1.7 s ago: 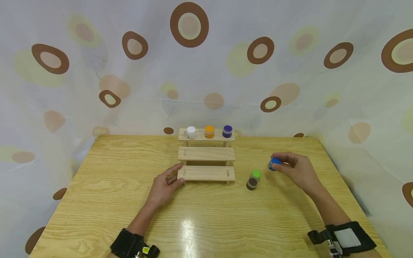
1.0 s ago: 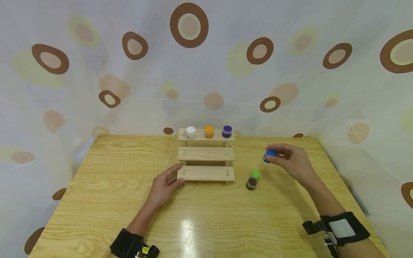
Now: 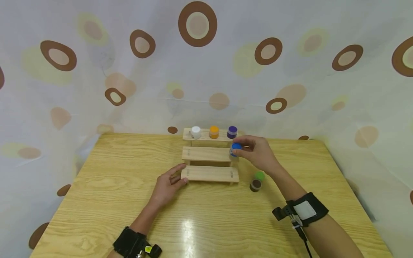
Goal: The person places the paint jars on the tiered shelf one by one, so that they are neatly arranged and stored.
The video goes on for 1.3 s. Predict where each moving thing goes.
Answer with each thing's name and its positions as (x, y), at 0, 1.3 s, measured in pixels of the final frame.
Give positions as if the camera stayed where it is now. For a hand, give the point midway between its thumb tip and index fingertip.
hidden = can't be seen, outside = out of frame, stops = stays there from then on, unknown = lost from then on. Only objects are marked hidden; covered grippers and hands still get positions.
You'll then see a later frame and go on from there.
blue paint jar: (236, 150) (201, 148)
right hand: (237, 146) (202, 145)

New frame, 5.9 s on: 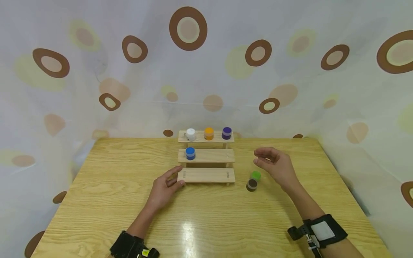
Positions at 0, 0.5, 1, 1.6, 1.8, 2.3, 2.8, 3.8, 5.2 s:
green paint jar: (256, 176) (256, 176) (256, 176) (255, 177) (255, 177) (256, 176) (256, 175) (256, 174) (258, 162)
right hand: (259, 155) (259, 163) (258, 170) (258, 172) (258, 172) (258, 172) (259, 171) (258, 170) (260, 159)

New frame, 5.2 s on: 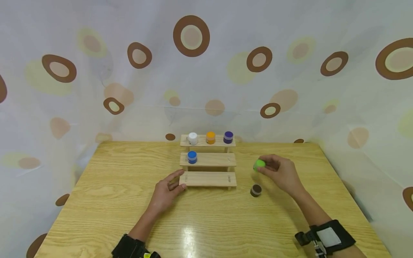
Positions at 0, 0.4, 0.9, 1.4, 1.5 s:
green paint jar: (259, 166) (258, 162) (242, 157) (228, 157) (225, 157)
right hand: (261, 163) (259, 160) (245, 155) (230, 155) (227, 155)

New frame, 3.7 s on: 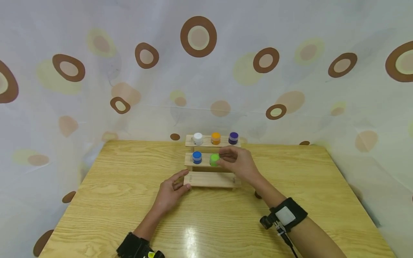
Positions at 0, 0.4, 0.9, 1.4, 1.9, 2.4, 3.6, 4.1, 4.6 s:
dark brown paint jar: (257, 195) (257, 195) (257, 195) (257, 195) (257, 195) (257, 195) (261, 192) (261, 188) (258, 174)
right hand: (222, 156) (231, 153) (249, 150) (260, 152) (261, 161) (260, 173) (258, 187) (258, 184) (255, 171)

